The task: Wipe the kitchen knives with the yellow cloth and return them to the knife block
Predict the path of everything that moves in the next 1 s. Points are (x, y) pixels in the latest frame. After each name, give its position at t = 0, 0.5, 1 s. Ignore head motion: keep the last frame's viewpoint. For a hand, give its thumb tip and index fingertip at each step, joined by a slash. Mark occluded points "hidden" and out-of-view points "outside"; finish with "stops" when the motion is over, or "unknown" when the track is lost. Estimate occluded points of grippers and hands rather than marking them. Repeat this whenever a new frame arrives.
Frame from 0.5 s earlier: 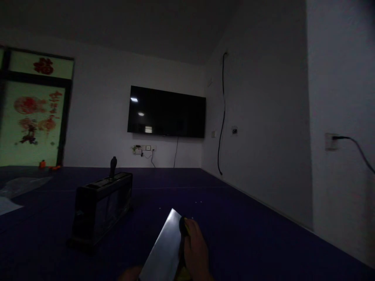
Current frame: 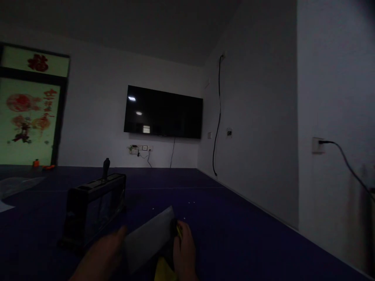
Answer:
steel cleaver: hidden (135, 177) (103, 147)
yellow cloth: (170, 258) (160, 261) (157, 264)
right hand: (179, 240)/(176, 223) (169, 247)/(163, 228) (165, 250)/(158, 230)

